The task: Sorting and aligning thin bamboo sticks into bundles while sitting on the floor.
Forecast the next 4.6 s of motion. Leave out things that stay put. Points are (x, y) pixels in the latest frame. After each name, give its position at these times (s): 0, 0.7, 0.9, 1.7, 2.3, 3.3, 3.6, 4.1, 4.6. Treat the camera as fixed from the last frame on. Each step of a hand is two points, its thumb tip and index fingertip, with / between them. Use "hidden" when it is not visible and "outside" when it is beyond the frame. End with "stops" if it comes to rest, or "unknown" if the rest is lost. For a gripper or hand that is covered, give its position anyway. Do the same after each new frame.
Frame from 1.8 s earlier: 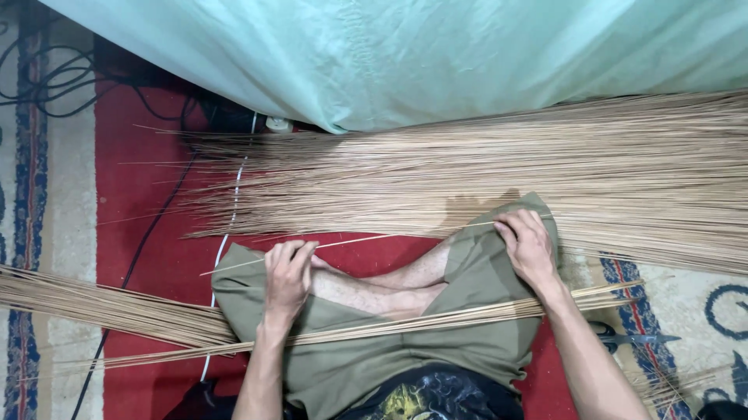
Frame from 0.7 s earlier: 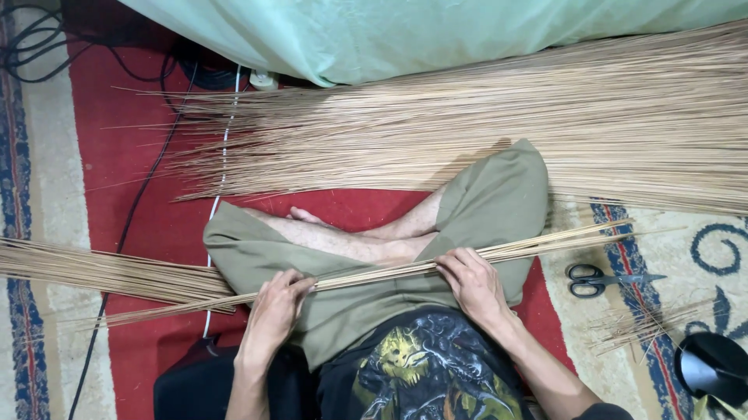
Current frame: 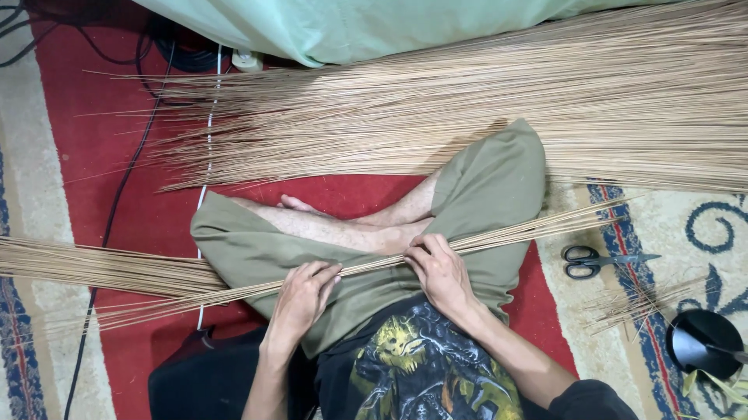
small bundle of bamboo sticks: (374, 265) (390, 264) (415, 258) (417, 251) stops
left hand: (337, 281)/(341, 268) (469, 256)/(476, 222) (521, 256)/(540, 210) (534, 246)/(555, 231) (539, 246)/(560, 233) (536, 249)/(558, 234) stops
right hand: (406, 259)/(406, 255) (589, 191)/(609, 188) (661, 189)/(680, 192) (629, 214)/(593, 202) (578, 225)/(592, 204) (580, 235)/(586, 207) (582, 235)/(584, 208) (583, 235)/(590, 206) (584, 233)/(592, 206)

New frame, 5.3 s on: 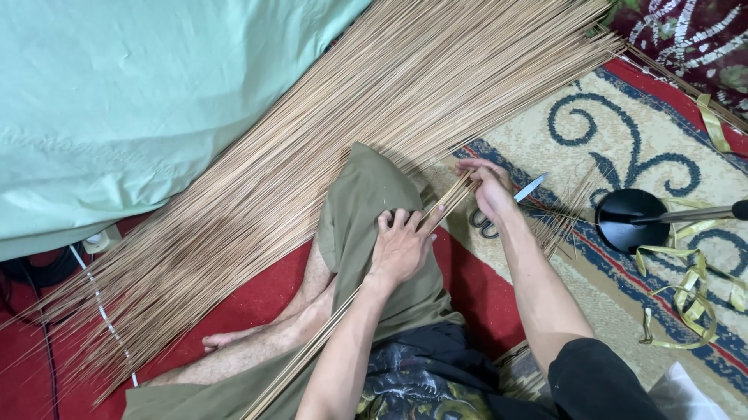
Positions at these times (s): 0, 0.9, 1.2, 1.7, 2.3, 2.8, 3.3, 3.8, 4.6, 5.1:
small bundle of bamboo sticks: (352, 300) (348, 313) (334, 337) (334, 337) (334, 337) (334, 337) (334, 337) (334, 337) (314, 345) (315, 345)
thin bamboo stick: hidden hidden hidden hidden hidden (265, 211) (271, 264) (279, 351) hidden hidden
left hand: (433, 237)/(442, 209) (439, 251)/(431, 207) (321, 245)/(309, 222) (242, 263)/(225, 246) (243, 256)/(220, 235) (233, 268)/(231, 246) (192, 387)/(178, 362) outside/(222, 409) (257, 418)/(249, 405) (276, 392)/(268, 380)
right hand: (473, 176)/(463, 159) (451, 155)/(456, 150) (338, 182)/(339, 160) (312, 183)/(302, 174) (301, 177)/(305, 175) (295, 181)/(296, 179) (349, 184)/(341, 177) (345, 289)/(335, 279) (330, 322)/(324, 313) (322, 333)/(318, 325)

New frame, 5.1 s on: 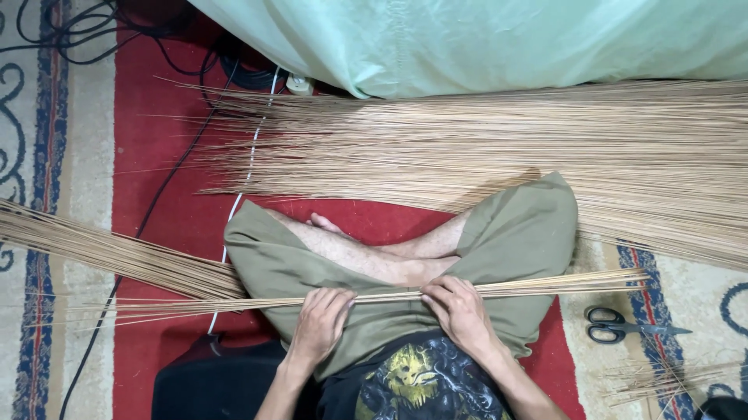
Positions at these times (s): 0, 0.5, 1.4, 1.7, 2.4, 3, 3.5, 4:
thin bamboo stick: hidden hidden hidden hidden (444, 199) (420, 290) hidden hidden
left hand: (351, 306)/(353, 293) (360, 300)/(363, 285) (409, 190)/(410, 171) (408, 192)/(408, 175) (359, 209)/(360, 204) (375, 303)/(377, 290) (355, 307)/(359, 301) (354, 308)/(355, 301)
right hand: (424, 299)/(423, 290) (432, 297)/(430, 285) (497, 183)/(491, 180) (496, 180)/(489, 181) (522, 199)/(526, 192) (461, 290)/(454, 287) (447, 297)/(447, 295) (441, 298)/(443, 297)

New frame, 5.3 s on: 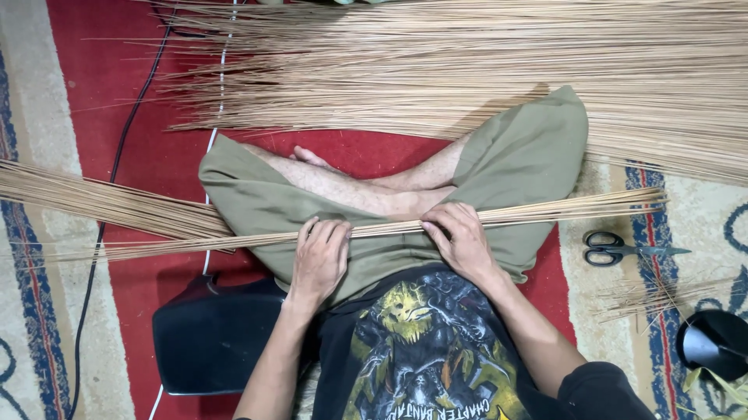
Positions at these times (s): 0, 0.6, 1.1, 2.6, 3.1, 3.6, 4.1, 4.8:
thin bamboo stick: hidden hidden hidden (438, 99) (425, 113) (420, 180) (392, 196) hidden
left hand: (349, 233)/(350, 227) (382, 168)/(381, 156) (403, 111)/(407, 99) (405, 111)/(404, 101) (361, 122)/(366, 118) (369, 205)/(370, 189) (303, 213)/(305, 208) (336, 224)/(334, 220)
right hand: (423, 223)/(420, 221) (453, 156)/(456, 146) (485, 102)/(483, 99) (483, 101)/(481, 98) (511, 113)/(508, 109) (490, 174)/(487, 169) (474, 190)/(471, 184) (435, 212)/(433, 208)

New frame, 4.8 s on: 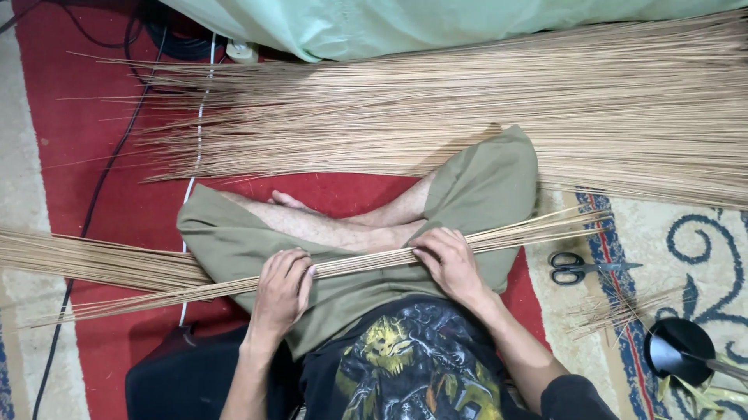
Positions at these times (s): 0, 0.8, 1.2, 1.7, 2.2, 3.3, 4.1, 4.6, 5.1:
thin bamboo stick: hidden hidden hidden hidden hidden (395, 199) (381, 257) (380, 264) hidden
left hand: (316, 267)/(313, 263) (344, 258)/(341, 252) (363, 168)/(363, 166) (361, 146)/(361, 139) (360, 146)/(360, 137) (273, 228)/(274, 224) (351, 262)/(349, 257) (359, 276)/(363, 256) (307, 282)/(310, 269)
right hand: (412, 250)/(410, 247) (428, 243)/(423, 234) (450, 163)/(449, 154) (464, 137)/(461, 135) (461, 134)/(460, 133) (488, 196)/(486, 191) (412, 253)/(402, 254) (398, 260)/(394, 263) (423, 258)/(423, 250)

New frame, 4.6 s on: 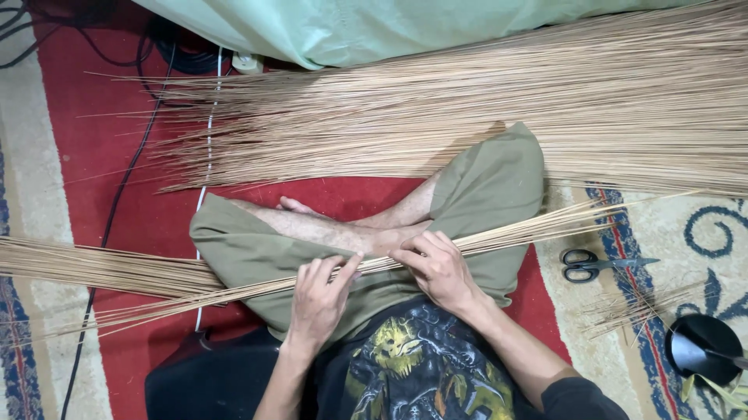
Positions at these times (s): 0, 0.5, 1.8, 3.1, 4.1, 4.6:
thin bamboo stick: hidden hidden hidden (397, 130) (377, 250) hidden
left hand: (360, 272)/(362, 252) (309, 280)/(312, 267) (357, 185)/(357, 178) (344, 137)/(343, 134) (339, 262)/(340, 250) (291, 277)/(289, 274)
right hand: (397, 254)/(393, 258) (423, 252)/(424, 245) (444, 161)/(443, 159) (451, 128)/(456, 117) (417, 245)/(420, 237) (421, 246)/(426, 241)

